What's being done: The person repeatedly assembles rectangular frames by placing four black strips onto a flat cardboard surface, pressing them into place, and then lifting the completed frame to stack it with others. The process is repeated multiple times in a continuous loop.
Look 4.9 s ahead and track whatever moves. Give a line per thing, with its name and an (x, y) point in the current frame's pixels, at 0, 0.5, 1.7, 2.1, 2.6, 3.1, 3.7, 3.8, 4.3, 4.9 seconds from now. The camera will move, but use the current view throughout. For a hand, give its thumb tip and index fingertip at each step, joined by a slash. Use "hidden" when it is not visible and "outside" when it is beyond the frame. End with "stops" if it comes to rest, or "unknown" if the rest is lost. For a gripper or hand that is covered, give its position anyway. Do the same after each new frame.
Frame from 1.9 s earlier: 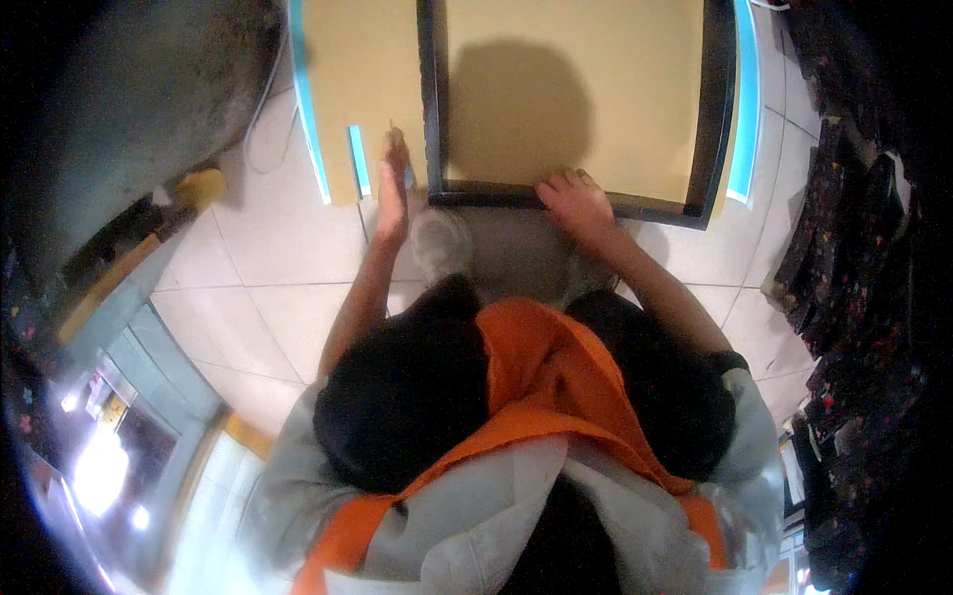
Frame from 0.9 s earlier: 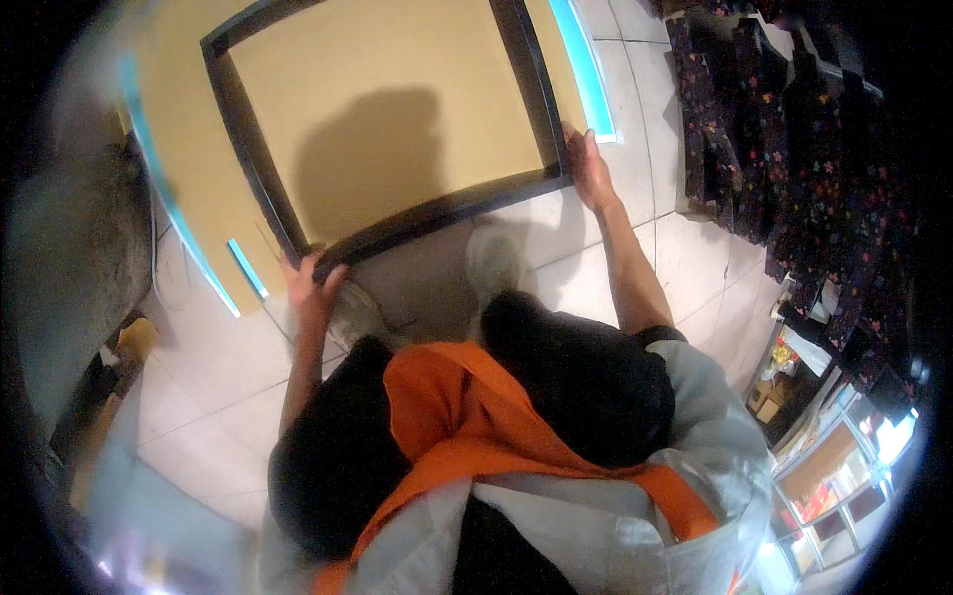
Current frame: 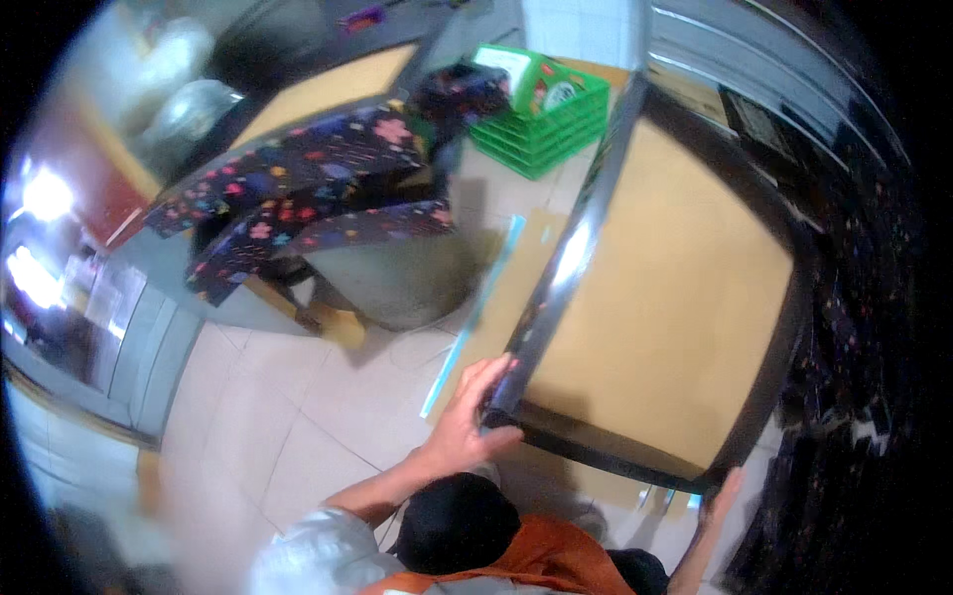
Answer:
cardboard box tray with black floral sides: (663, 283) (346, 37) (314, 123) (314, 123) hidden hidden hidden hidden hidden hidden
cardboard box tray with black floral sides: (499, 320) (499, 320) (574, 366) (582, 363) (574, 393) (569, 388) (565, 387) (562, 382) (570, 393) (576, 402)
left hand: (511, 432)/(494, 358) (83, 261)/(104, 228) (457, 360)/(439, 350) (456, 343)/(445, 344) (417, 370)/(417, 371) (437, 347)/(425, 345) (462, 365)/(451, 346) (459, 355)/(453, 349) (480, 370)/(472, 358) (453, 390)/(484, 377)
right hand: (736, 467)/(737, 450) (692, 43)/(658, 44) (686, 447)/(705, 441) (691, 446)/(706, 441) (709, 440)/(703, 437) (686, 462)/(679, 460) (666, 433)/(684, 418) (676, 425)/(683, 418) (658, 422)/(673, 414) (671, 413)/(686, 382)

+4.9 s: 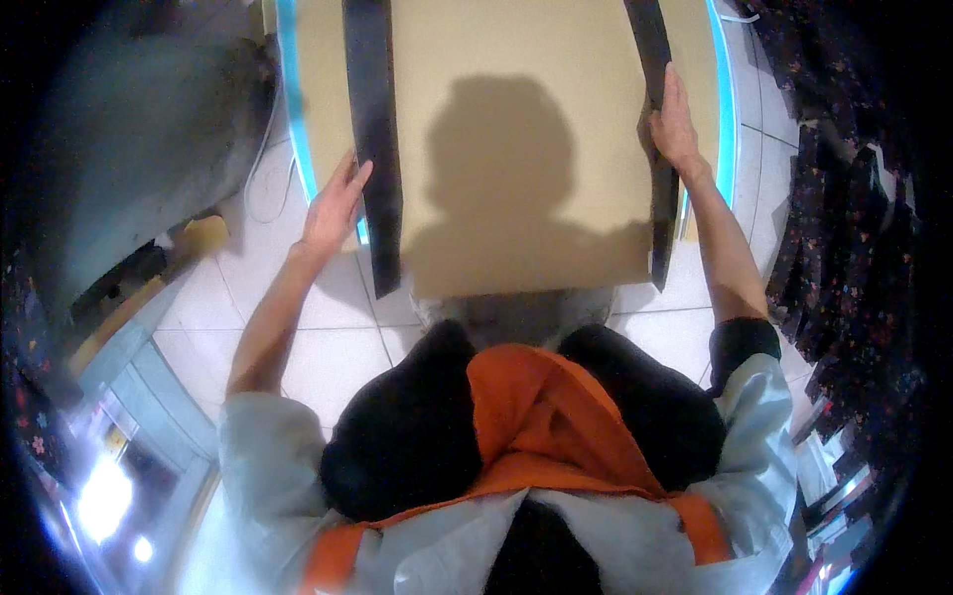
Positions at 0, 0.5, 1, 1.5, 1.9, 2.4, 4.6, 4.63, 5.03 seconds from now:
cardboard box tray with black floral sides: (518, 112) (515, 116) (520, 129) (527, 110) (509, 116) (506, 110) (494, 74) (494, 74) (504, 80)
left hand: (349, 198)/(371, 160) (349, 240)/(380, 199) (333, 239)/(362, 208) (353, 212)/(358, 189) (372, 225)/(390, 194) (381, 206)/(406, 184) (521, 181)/(541, 168) (518, 177)/(536, 164) (480, 241)/(488, 216)
right hand: (660, 106)/(671, 65) (685, 192)/(675, 163) (679, 239)/(659, 205) (683, 215)/(679, 204) (648, 217)/(645, 195) (640, 212)/(644, 192) (610, 207)/(593, 176) stops

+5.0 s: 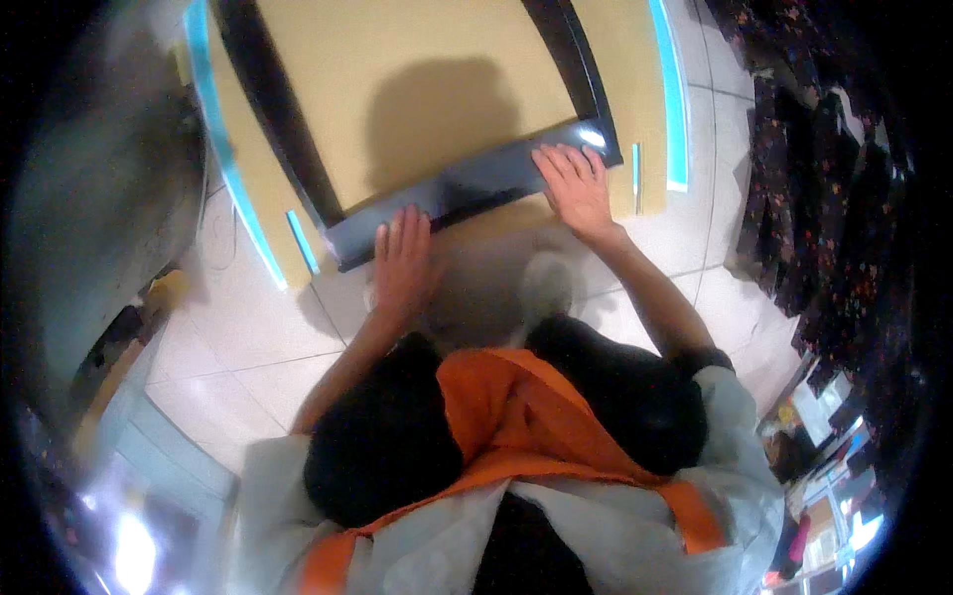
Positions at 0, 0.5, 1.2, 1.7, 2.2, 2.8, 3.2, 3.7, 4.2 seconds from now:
cardboard box tray with black floral sides: (424, 74) (416, 75) (410, 61) (421, 76) (438, 88) (446, 83) (447, 100) (447, 109) (450, 117)
left hand: (426, 245)/(429, 220) (412, 228)/(396, 215) (376, 245)/(356, 212) (375, 255)/(357, 208) (310, 230)/(316, 207) (286, 147)/(267, 138) (303, 29)/(292, 18) (288, 17)/(295, 27) (307, 20)/(296, 32)
right hand: (554, 185)/(539, 157) (556, 179)/(549, 150) (567, 180)/(570, 147) (574, 200)/(579, 154) (603, 150)/(609, 127) (612, 80)/(625, 66) outside outside outside

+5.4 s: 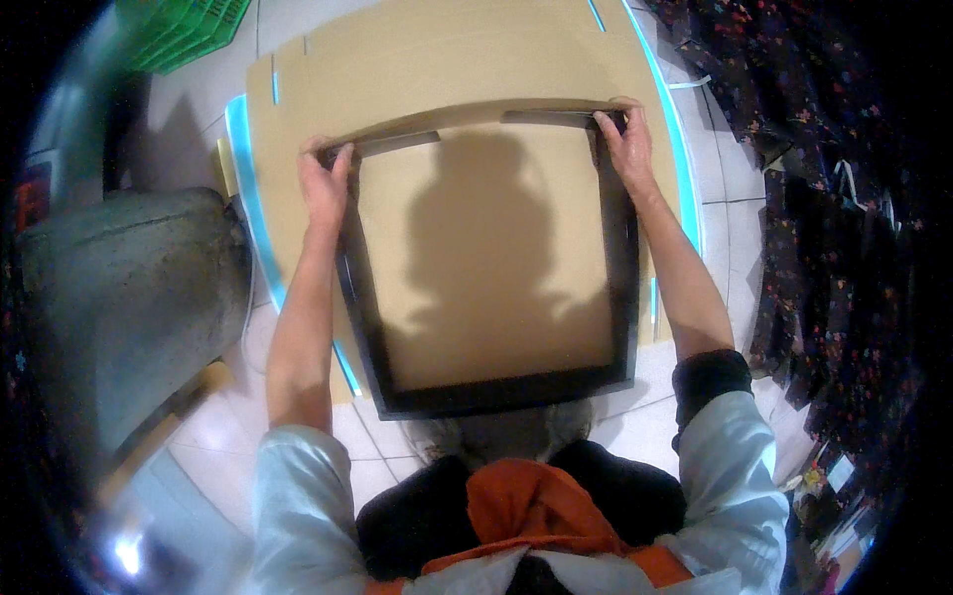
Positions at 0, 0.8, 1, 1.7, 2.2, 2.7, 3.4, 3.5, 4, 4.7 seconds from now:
cardboard box tray with black floral sides: (454, 59) (454, 59) (454, 59) (454, 59) (454, 59) (454, 59) (454, 59) (454, 59) (454, 59) (460, 176)
left hand: (345, 148)/(331, 143) (407, 175)/(395, 134) (404, 159)/(398, 134) (339, 154)/(345, 141) (298, 284)/(282, 265) (407, 381)/(378, 352) unknown
right hand: (600, 116)/(612, 104) (600, 142)/(585, 108) (596, 141)/(572, 103) (595, 116)/(587, 105) (678, 176)/(687, 156) (620, 346)/(629, 315) unknown

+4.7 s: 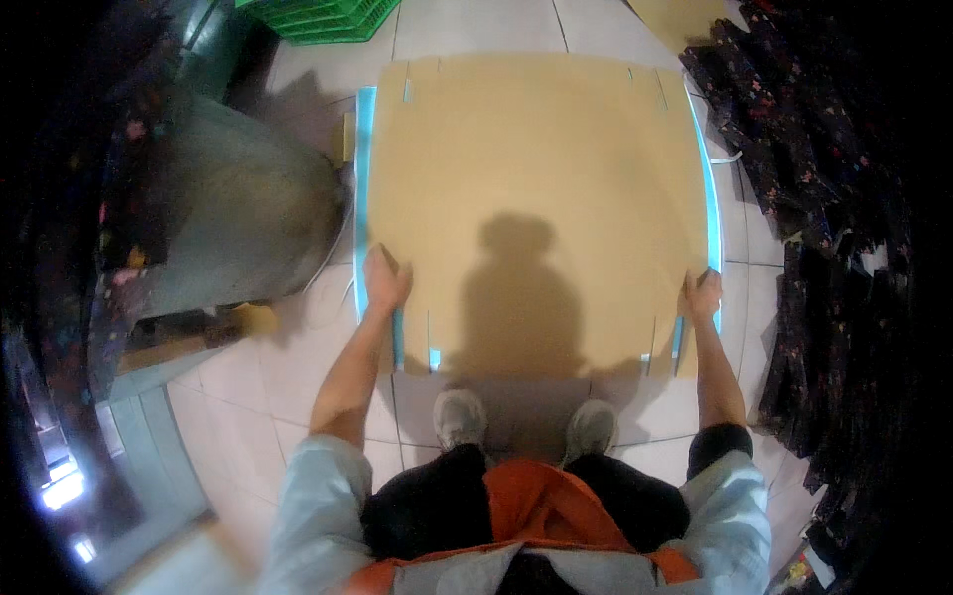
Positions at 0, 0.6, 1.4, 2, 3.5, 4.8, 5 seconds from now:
cardboard box tray with black floral sides: (536, 208) (540, 213) (549, 258) (532, 251) (527, 288) (531, 263) (529, 263)
left hand: (405, 265)/(383, 252) (371, 236)/(358, 242) (441, 282)/(424, 257) (433, 269)/(396, 257) (356, 356)/(384, 342) (427, 335)/(424, 331) (453, 336)/(453, 331)
right hand: (689, 273)/(708, 267) (703, 269)/(715, 266) (659, 308)/(678, 288) (650, 277)/(643, 275) (656, 393)/(650, 358) (643, 330)/(649, 320) (627, 336)/(624, 328)

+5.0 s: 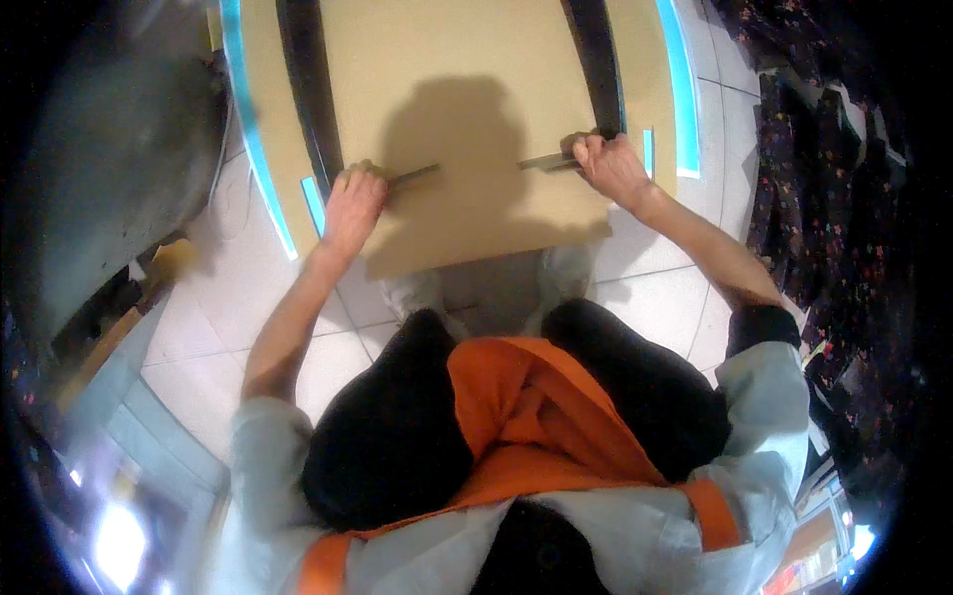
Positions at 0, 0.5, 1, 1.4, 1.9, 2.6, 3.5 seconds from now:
cardboard box tray with black floral sides: (454, 89) (463, 88) (465, 82) (469, 85) (468, 82) (447, 64) (460, 58)
left hand: (380, 193)/(379, 187) (473, 197)/(511, 184) (500, 183)/(540, 175) (500, 181)/(540, 175) (502, 179)/(542, 180) (467, 117)/(471, 100) (394, 212)/(372, 178)
right hand: (592, 159)/(586, 151) (595, 165)/(583, 154) (587, 168)/(572, 156) (586, 171)/(572, 154) (631, 208)/(615, 205) (569, 169)/(550, 142) (585, 174)/(587, 142)

